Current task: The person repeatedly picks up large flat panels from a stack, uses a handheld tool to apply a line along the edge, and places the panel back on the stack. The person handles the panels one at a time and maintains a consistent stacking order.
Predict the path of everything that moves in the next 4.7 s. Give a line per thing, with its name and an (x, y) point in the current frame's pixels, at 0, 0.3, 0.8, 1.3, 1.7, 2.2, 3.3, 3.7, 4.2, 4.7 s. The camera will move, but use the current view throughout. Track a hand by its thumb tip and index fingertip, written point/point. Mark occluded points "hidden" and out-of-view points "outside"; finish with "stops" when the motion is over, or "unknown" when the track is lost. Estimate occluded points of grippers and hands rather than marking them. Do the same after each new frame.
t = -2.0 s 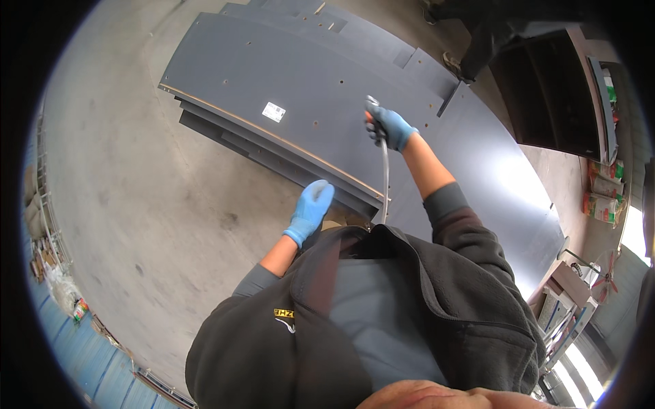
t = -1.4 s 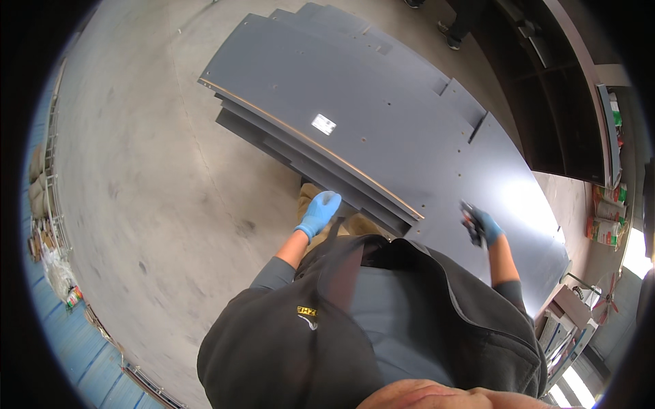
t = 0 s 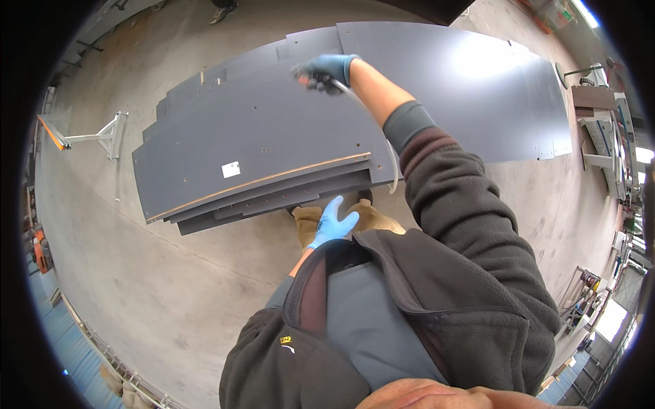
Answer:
air blow gun with orange trigger and clear hose: (312, 78) (353, 85) (494, 189) (422, 36) (373, 45) (436, 61) (533, 122) (518, 64) (422, 23) (521, 52)
left hand: (355, 216)/(343, 201) (370, 225)/(362, 219) (370, 202)/(354, 192) (374, 159)/(348, 134) unknown
right hand: (306, 66)/(314, 77) (343, 85)/(348, 98) (474, 177)/(486, 190) (409, 26)/(414, 34) (368, 40)/(373, 46) (428, 58)/(426, 69) (528, 111)/(529, 124) (510, 54)/(516, 65) (419, 22)/(426, 26) (510, 47)/(518, 52)

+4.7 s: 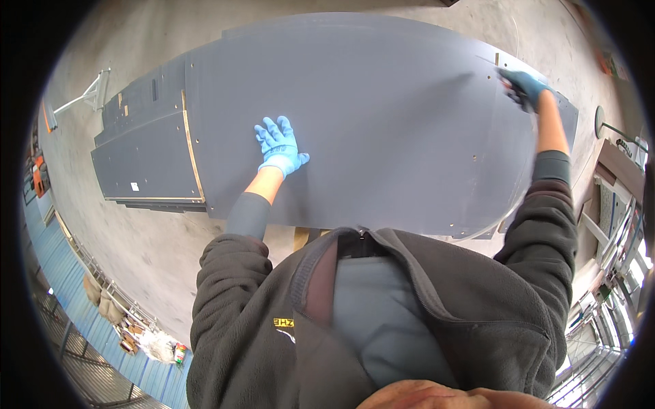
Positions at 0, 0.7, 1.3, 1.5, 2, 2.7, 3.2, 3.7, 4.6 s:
air blow gun with orange trigger and clear hose: (512, 87) (407, 131) (318, 113) (258, 249) (300, 246) (431, 262) (501, 263) (517, 255) (537, 240)
left hand: (305, 156)/(279, 118) (263, 131)/(258, 118) (271, 265)/(269, 263) (278, 263)/(279, 260) (284, 256)/(284, 254) (291, 211)/(270, 204) (451, 228)/(461, 203) (516, 209)/(533, 196) (525, 189)/(541, 172)
right hand: (496, 72)/(506, 85) (399, 133)/(402, 144) (315, 123)/(316, 129) (252, 247)/(267, 242) (295, 239)/(310, 242) (432, 252)/(430, 263) (505, 260)/(497, 260) (525, 249)/(514, 251) (538, 232)/(528, 241)

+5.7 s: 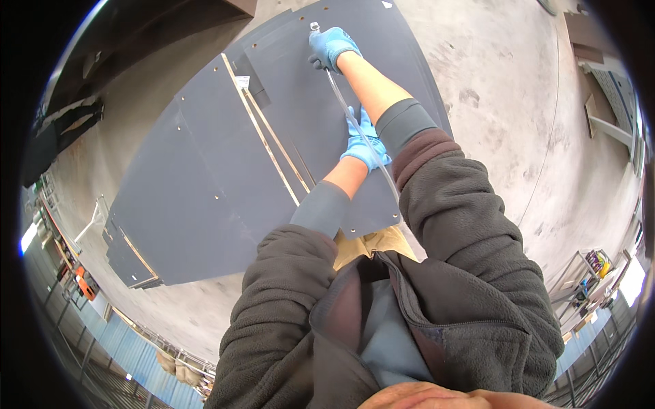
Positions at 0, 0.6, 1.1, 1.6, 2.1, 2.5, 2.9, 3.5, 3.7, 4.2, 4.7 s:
air blow gun with orange trigger and clear hose: (318, 45) (272, 105) (273, 59) (239, 84) (308, 69) (390, 101) (377, 244) (470, 184) (463, 158) (451, 110) (478, 210)
left hand: (386, 160)/(383, 124) (406, 138)/(401, 116) (365, 111)/(389, 105) (367, 118)/(382, 102) (399, 144)/(401, 114) (372, 125)/(384, 109) (325, 94)/(326, 69) (383, 176)/(387, 134) unknown
right hand: (307, 36)/(313, 58) (252, 95)/(277, 110) (260, 51)/(275, 71) (228, 90)/(247, 105) (289, 84)/(315, 99) (372, 87)/(387, 109) (357, 231)/(387, 238) (458, 169)/(460, 193) (455, 143)/(461, 161) (448, 111)/(453, 122) (470, 209)/(470, 224)

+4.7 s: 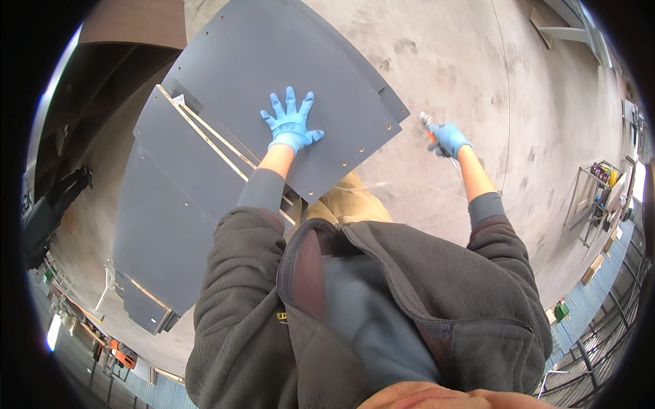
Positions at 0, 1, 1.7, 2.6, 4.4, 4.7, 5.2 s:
air blow gun with orange trigger and clear hose: (432, 132) (295, 238) (273, 253) (186, 209) (172, 318) (190, 321) (183, 313)
left hand: (320, 134)/(310, 95) (253, 244)/(231, 248) (252, 242)/(269, 232) (265, 254)/(271, 247) (227, 311)/(231, 308) (222, 321)/(225, 319) (198, 315)/(201, 311)
right hand: (422, 133)/(431, 150) (287, 238)/(310, 241) (262, 251)/(279, 242) (183, 207)/(195, 210) (168, 317)/(173, 316) (188, 324)/(193, 320) (181, 317)/(185, 312)

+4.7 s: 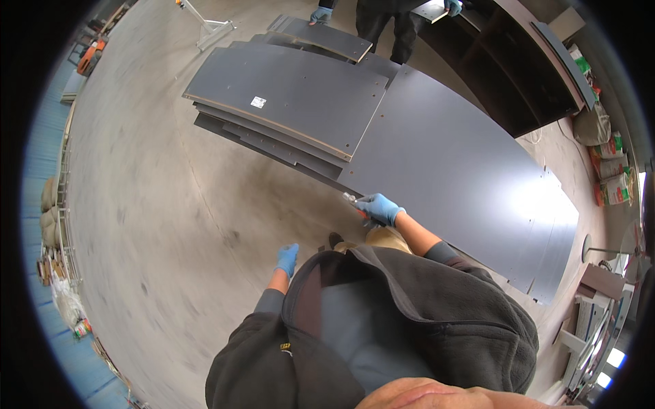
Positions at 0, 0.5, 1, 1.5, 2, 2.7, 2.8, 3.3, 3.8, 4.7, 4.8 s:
air blow gun with orange trigger and clear hose: (361, 208) (363, 190) (332, 156) (333, 58) (323, 39) (294, 47) (299, 43) (340, 52) (345, 55) (286, 47) (296, 42)
left hand: (298, 243)/(299, 246) (313, 205)/(311, 206) (290, 184)/(281, 185) (280, 99)/(275, 81) (331, 69)/(326, 56) (332, 70)/(325, 61) (332, 70)/(325, 62) (336, 68)/(334, 55) (323, 64)/(322, 52) (326, 60)/(326, 56) (317, 44)/(325, 48)
right hand: (355, 203)/(355, 211) (359, 187)/(359, 192) (327, 152)/(335, 166) (325, 49)/(333, 63) (314, 33)/(326, 46) (287, 43)/(300, 49) (292, 39)/(300, 48) (331, 49)/(337, 58) (337, 52)/(341, 60) (282, 41)/(292, 50) (290, 35)/(297, 48)

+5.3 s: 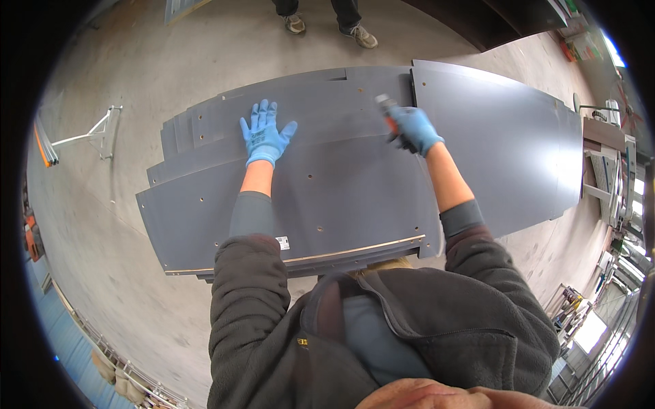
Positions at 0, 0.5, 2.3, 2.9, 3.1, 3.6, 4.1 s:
air blow gun with orange trigger and clear hose: (393, 119) (412, 177) (374, 77) (374, 91) (381, 82) (380, 81) (386, 87)
long narrow grey panel: hidden outside (278, 97) (309, 108) (312, 105) (311, 106) (290, 113)
left hand: (293, 126)/(272, 104) (289, 137)/(263, 119) (228, 121)/(232, 121) (276, 92)/(256, 92) (278, 95)/(261, 90) (275, 94)/(261, 88) (280, 126)/(251, 102)
right hand: (386, 109)/(390, 127) (404, 160)/(405, 174) (367, 85)/(381, 69) (371, 100)/(380, 87) (375, 87)/(383, 78) (376, 90)/(383, 82) (367, 92)/(383, 93)

